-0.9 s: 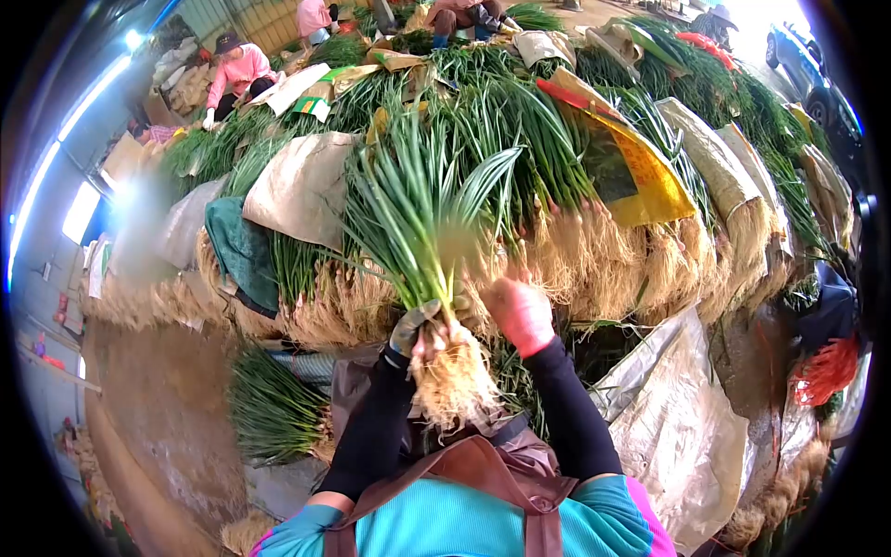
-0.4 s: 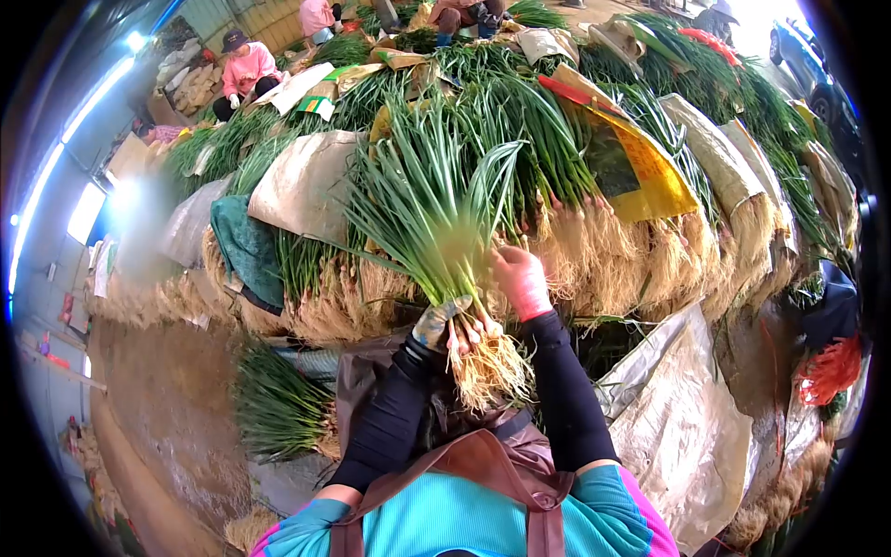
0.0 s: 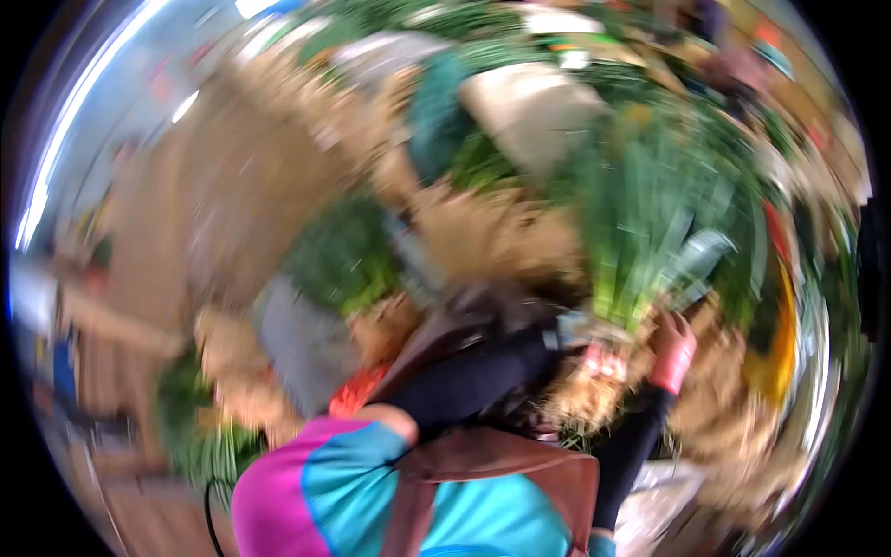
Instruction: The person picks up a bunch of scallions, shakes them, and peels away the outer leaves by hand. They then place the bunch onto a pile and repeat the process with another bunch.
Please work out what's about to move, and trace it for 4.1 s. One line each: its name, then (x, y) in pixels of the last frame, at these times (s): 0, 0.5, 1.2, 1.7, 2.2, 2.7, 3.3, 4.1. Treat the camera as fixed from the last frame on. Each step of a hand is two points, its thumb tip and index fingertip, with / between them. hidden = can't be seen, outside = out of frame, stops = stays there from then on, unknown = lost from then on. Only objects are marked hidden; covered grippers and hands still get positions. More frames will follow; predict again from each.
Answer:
bunch of green scallions: (624, 272) (678, 316) (699, 309) (639, 310) (558, 329) (544, 326) (559, 336) (434, 304)
left hand: (624, 341)/(625, 346) (636, 349)/(641, 353) (705, 364)/(710, 377) (613, 392)/(612, 393) (503, 399)/(510, 397) (476, 398)/(476, 397) (475, 397)/(481, 380) (389, 399)/(399, 397)
right hand: (683, 322)/(678, 323) (674, 342)/(674, 337) (686, 402)/(709, 390) (651, 321)/(669, 319) (705, 362)/(695, 356) (650, 314)/(672, 292) (570, 275)/(564, 271) (689, 376)/(711, 359)

